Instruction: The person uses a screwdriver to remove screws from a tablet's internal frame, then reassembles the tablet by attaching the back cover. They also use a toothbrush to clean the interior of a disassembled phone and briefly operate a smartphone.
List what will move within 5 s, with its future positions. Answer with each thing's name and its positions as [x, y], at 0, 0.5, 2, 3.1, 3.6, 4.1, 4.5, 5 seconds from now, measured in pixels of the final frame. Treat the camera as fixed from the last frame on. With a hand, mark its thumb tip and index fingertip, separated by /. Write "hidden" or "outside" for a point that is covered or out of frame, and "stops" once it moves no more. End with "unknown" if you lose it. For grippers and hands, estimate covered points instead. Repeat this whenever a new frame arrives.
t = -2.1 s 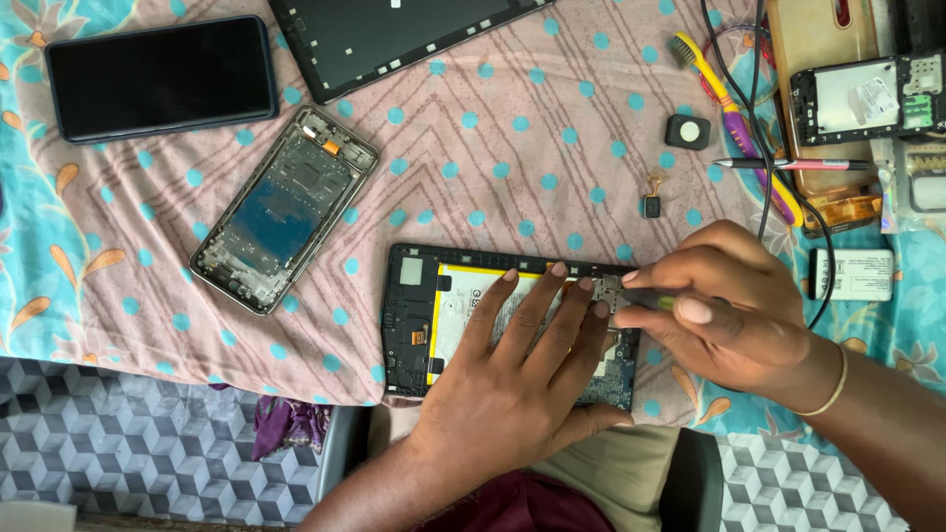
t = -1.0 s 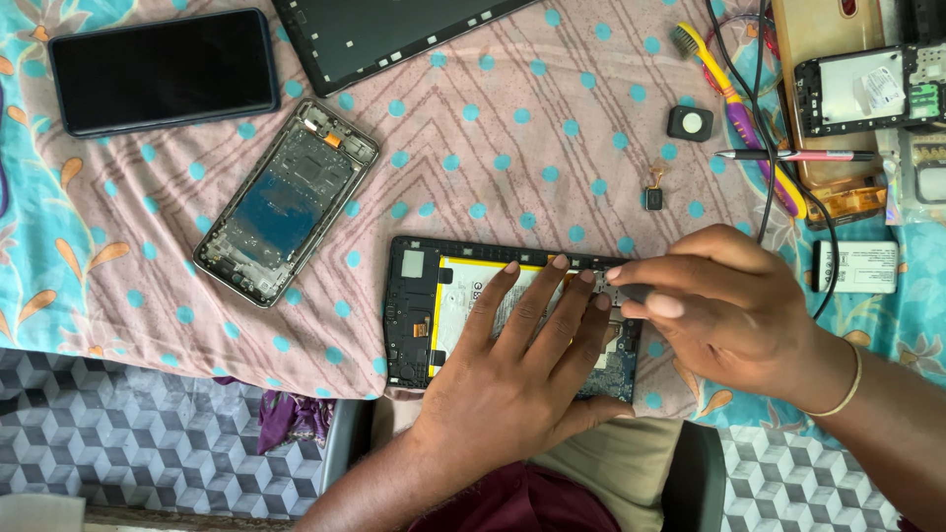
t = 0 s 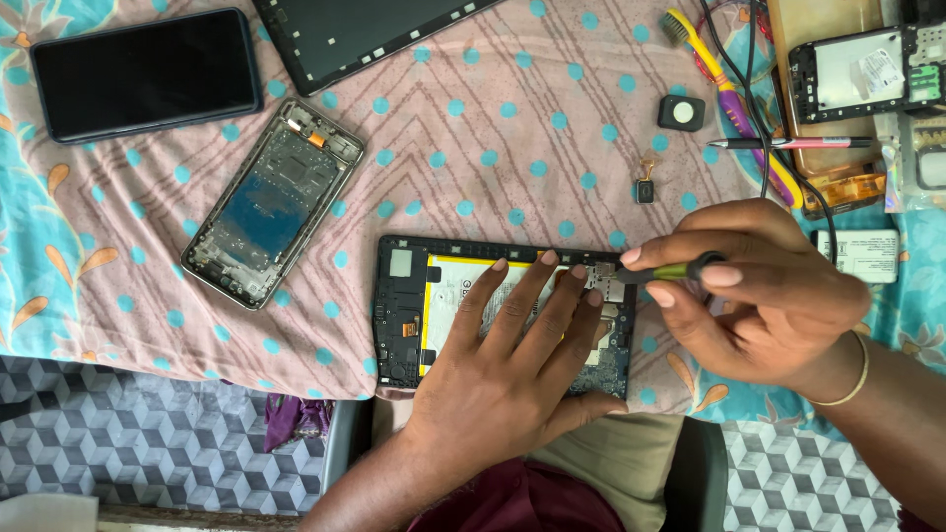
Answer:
black and green precision screwdriver: [668, 272] [663, 261] [646, 261] [646, 267] [647, 273] [651, 263] stops
left hand: [618, 409]/[586, 301] [614, 410]/[593, 306] [573, 506]/[539, 304] [579, 471]/[552, 296] [614, 421]/[600, 316] [614, 402]/[597, 313] stops
right hand: [651, 283]/[694, 244] [638, 286]/[688, 234] [617, 284]/[665, 231] [613, 303]/[670, 251] [608, 300]/[667, 258] [616, 285]/[672, 239] [619, 287]/[677, 234] [624, 286]/[675, 232]

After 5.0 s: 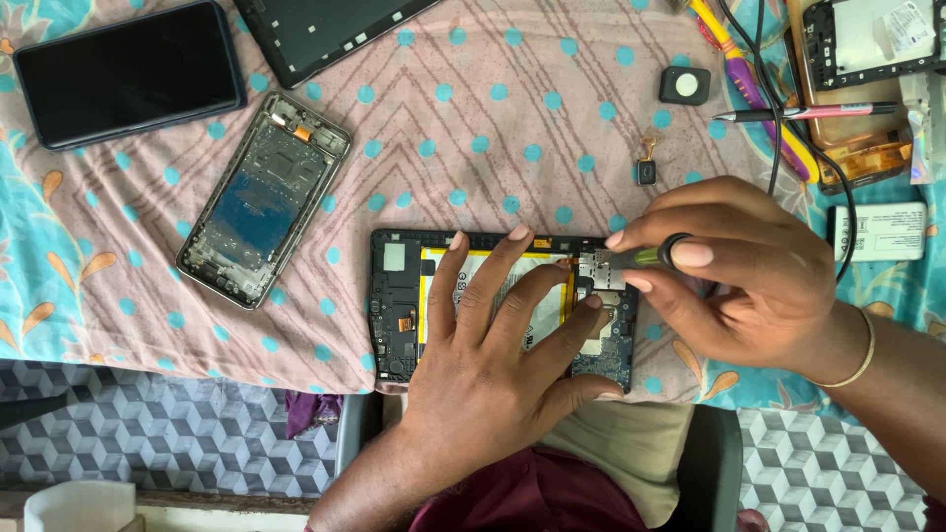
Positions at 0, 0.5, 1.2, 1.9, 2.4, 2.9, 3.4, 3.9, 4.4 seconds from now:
left hand: [614, 397]/[598, 309] [615, 399]/[599, 308] [613, 402]/[587, 347] [607, 399]/[586, 336] stops
right hand: [623, 282]/[666, 230] [620, 289]/[686, 233] [630, 274]/[668, 216] [614, 279]/[663, 222] [637, 266]/[684, 203] [629, 275]/[662, 220] [617, 299]/[683, 232] [620, 271]/[689, 209] [622, 274]/[688, 219]

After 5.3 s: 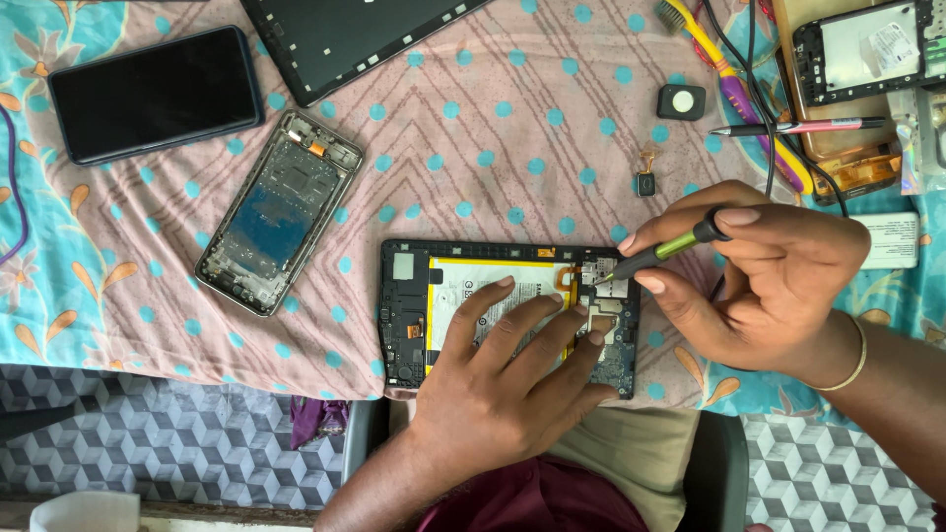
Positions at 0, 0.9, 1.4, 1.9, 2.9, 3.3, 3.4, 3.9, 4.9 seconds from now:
black and green precision screwdriver: [670, 247] [662, 255] [657, 263] [650, 271] [629, 284] [613, 280] [607, 285] [593, 275] [628, 263]
left hand: [605, 395]/[591, 344] [605, 393]/[591, 341] [603, 384]/[587, 339] [603, 385]/[587, 340] [602, 387]/[588, 341] [602, 386]/[591, 345] [602, 384]/[591, 345] [599, 377]/[594, 341] [595, 362]/[586, 329]
right hand: [646, 268]/[730, 208] [641, 273]/[715, 210] [634, 283]/[694, 215] [627, 291]/[672, 231] [606, 309]/[635, 256] [623, 295]/[620, 259] [623, 296]/[601, 263] [605, 295]/[585, 250] [614, 299]/[656, 227]

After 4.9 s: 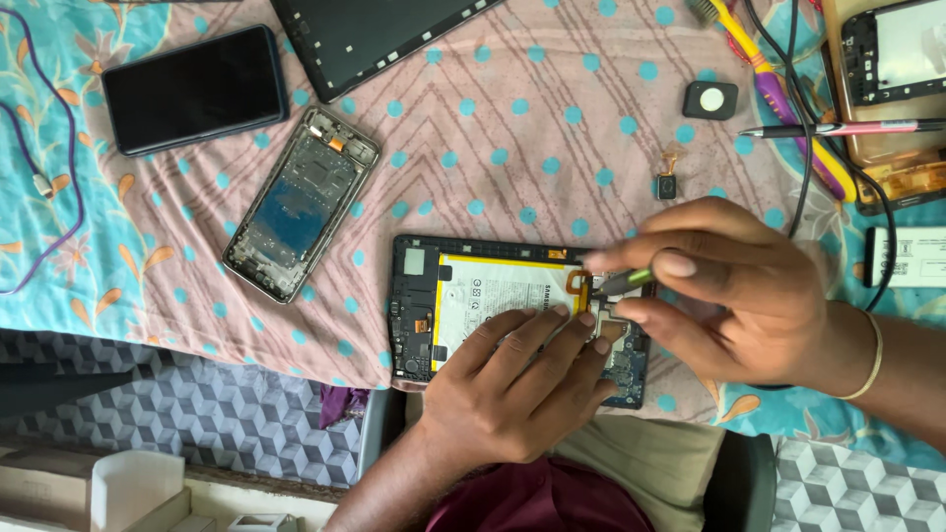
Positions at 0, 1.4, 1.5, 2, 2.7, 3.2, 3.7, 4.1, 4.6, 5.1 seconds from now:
black and green precision screwdriver: [634, 279] [615, 298] [630, 291] [622, 297] [621, 300] [620, 307] [618, 311] [620, 306] stops
right hand: [626, 314]/[653, 246] [594, 323]/[612, 289] [599, 316]/[630, 272] [607, 320]/[630, 298] [611, 318]/[615, 287] [605, 327]/[618, 299] [599, 328]/[616, 307] [604, 322]/[616, 292] [608, 323]/[621, 288] [612, 317]/[621, 280]

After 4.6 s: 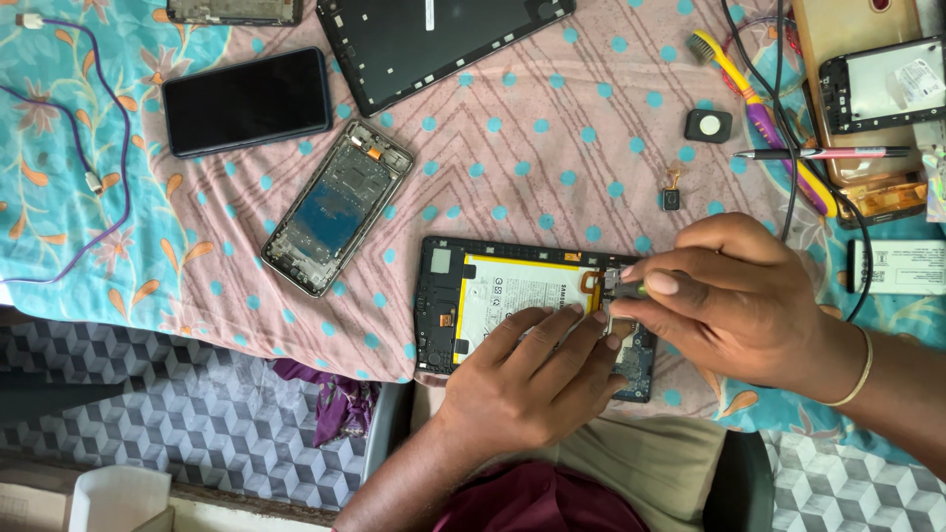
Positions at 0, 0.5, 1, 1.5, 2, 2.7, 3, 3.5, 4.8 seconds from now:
right hand: [620, 313]/[639, 267] [624, 305]/[639, 258] [620, 326]/[634, 285] [617, 315]/[623, 292] [624, 314]/[617, 286] [640, 302]/[660, 253] [643, 297]/[641, 258] [612, 320]/[621, 298] [618, 318]/[624, 279]

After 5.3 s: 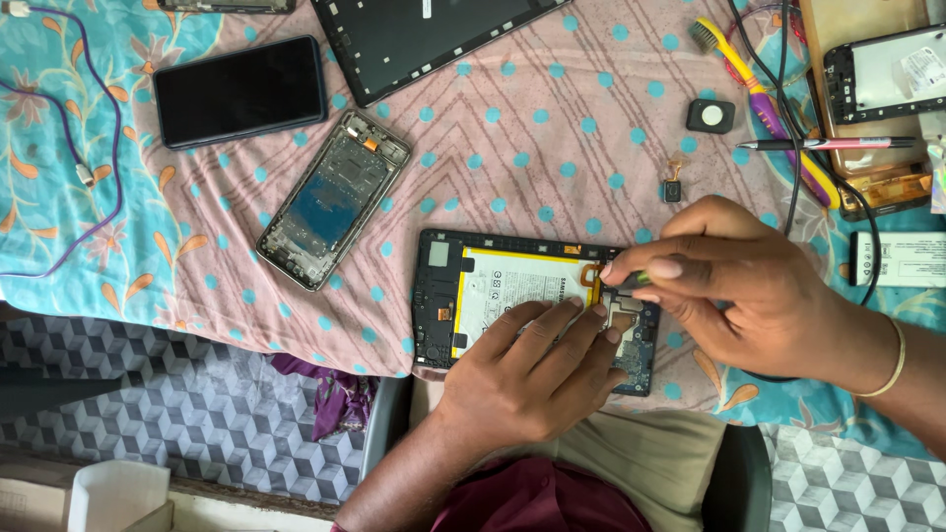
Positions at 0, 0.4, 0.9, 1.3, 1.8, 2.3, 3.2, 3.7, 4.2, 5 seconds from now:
black and green precision screwdriver: [639, 278] [637, 285] [633, 290] [628, 291] [630, 290] [632, 288] [712, 187] [705, 191] [702, 193] [687, 237]
left hand: [615, 370]/[605, 338] [614, 369]/[605, 337] [616, 370]/[607, 336] [615, 368]/[605, 338] [614, 367]/[603, 338] [612, 367]/[604, 341] [647, 392]/[591, 272] [645, 391]/[597, 296] [633, 394]/[598, 320] [644, 388]/[602, 302]
right hand: [644, 295]/[642, 255] [621, 313]/[635, 271] [646, 305]/[617, 282] [624, 309]/[611, 281] [611, 316]/[624, 278] [623, 308]/[647, 267] [687, 206]/[767, 133] [680, 210]/[755, 138] [678, 213]/[751, 143] [657, 258]/[724, 196]

